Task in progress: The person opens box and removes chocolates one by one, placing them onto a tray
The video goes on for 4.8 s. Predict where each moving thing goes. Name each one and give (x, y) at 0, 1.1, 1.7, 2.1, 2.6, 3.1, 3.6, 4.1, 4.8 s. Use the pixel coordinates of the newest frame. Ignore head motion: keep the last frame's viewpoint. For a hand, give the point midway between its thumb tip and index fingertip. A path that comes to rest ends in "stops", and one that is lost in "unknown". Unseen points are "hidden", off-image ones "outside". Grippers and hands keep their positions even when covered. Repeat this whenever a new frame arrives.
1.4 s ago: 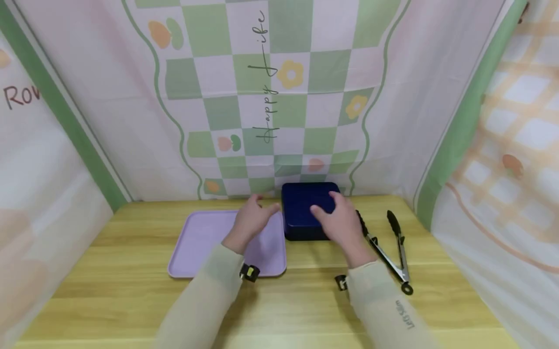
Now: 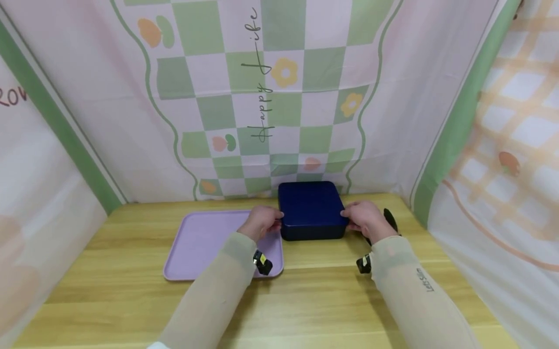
dark blue box lid: (312, 204) (314, 213) (322, 235) (331, 265) (332, 283) (332, 288) (328, 281) (326, 277) (324, 274)
left hand: (295, 215) (291, 207) (296, 225) (303, 254) (306, 279) (318, 299) (314, 306) (312, 299) (311, 297)
right hand: (354, 210) (360, 220) (365, 235) (374, 259) (377, 283) (368, 289) (361, 297) (359, 291) (359, 288)

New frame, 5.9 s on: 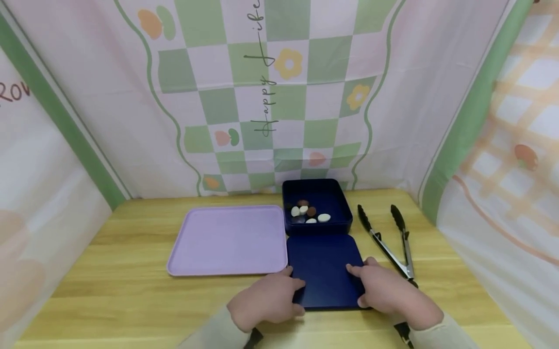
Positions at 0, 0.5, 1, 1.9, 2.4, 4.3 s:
left hand: (316, 297) (226, 246) (208, 255) (213, 262) (214, 258) (217, 265)
right hand: (363, 285) (362, 285) (362, 284) (362, 285) (362, 285) (423, 265)

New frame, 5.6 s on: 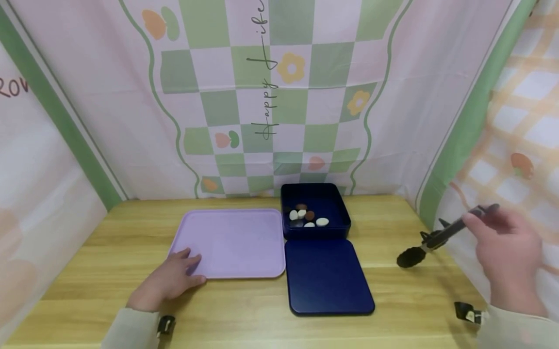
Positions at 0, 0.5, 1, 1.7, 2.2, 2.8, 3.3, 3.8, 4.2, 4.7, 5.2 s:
black and steel tongs: (445, 235) (440, 229) (447, 225) (412, 206) (382, 190) (363, 196) (355, 201) (352, 204) (354, 203) (361, 203) (372, 204)
white oval chocolate: (322, 222) (322, 222) (322, 222) (322, 222) (322, 222) (322, 222) (322, 222) (318, 221) (319, 220) (320, 218) (323, 208)
right hand: (476, 212) (456, 214) (468, 212) unknown

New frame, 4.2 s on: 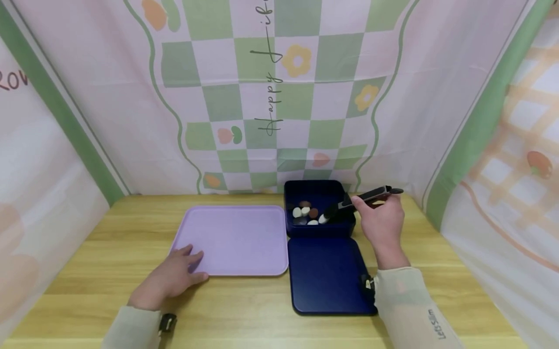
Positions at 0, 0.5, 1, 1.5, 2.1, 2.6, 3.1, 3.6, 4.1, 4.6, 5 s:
black and steel tongs: (360, 202) (367, 202) (378, 203) (368, 199) (307, 187) (259, 197) (236, 202) (227, 203) (232, 202) (234, 201) (264, 192)
white oval chocolate: (323, 219) (324, 216) (327, 207) (311, 195) (254, 189) (214, 202) (198, 209) (192, 211) stops
right hand: (377, 193) (386, 192) (402, 192) (392, 192) (327, 180) (279, 188) (255, 193) (244, 193) (247, 195) (250, 194) (283, 189)

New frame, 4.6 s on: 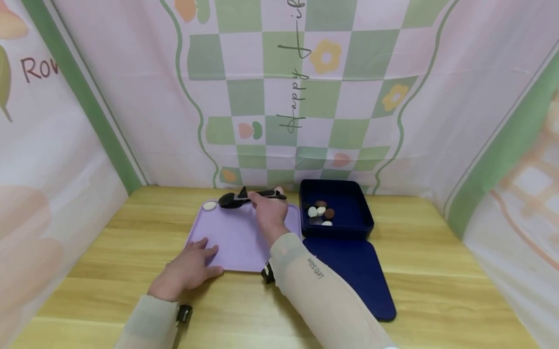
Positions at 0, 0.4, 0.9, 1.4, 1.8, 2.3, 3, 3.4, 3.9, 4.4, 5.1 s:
black and steel tongs: (252, 198) (283, 190) (379, 192) (373, 203) (365, 206) (367, 205) (363, 207) (363, 206) (359, 210) (363, 209) (382, 204)
brown oval chocolate: (329, 213) (329, 213) (329, 213) (329, 213) (329, 213) (329, 213) (329, 213) (329, 213) (331, 217) (338, 217) (346, 210)
right hand: (268, 191) (303, 188) (397, 193) (390, 202) (383, 204) (381, 207) (372, 205) (375, 204) (371, 209) (373, 208) (400, 201)

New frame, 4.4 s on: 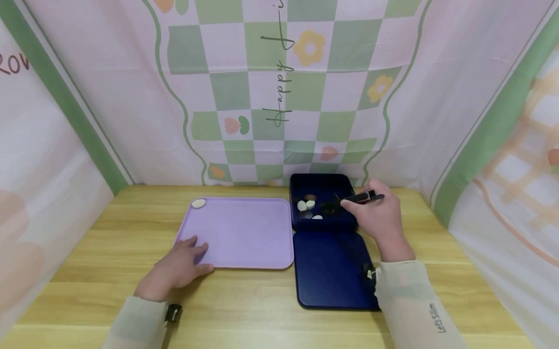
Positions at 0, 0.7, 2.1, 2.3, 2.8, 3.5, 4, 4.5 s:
black and steel tongs: (351, 202) (370, 196) (261, 180) (249, 185) (240, 191) (252, 188) (323, 173) (331, 183)
brown oval chocolate: (328, 210) (335, 203) (239, 193) (230, 198) (224, 203) stops
right hand: (360, 200) (387, 193) (279, 178) (263, 184) (252, 192) (268, 187) (335, 174) (348, 181)

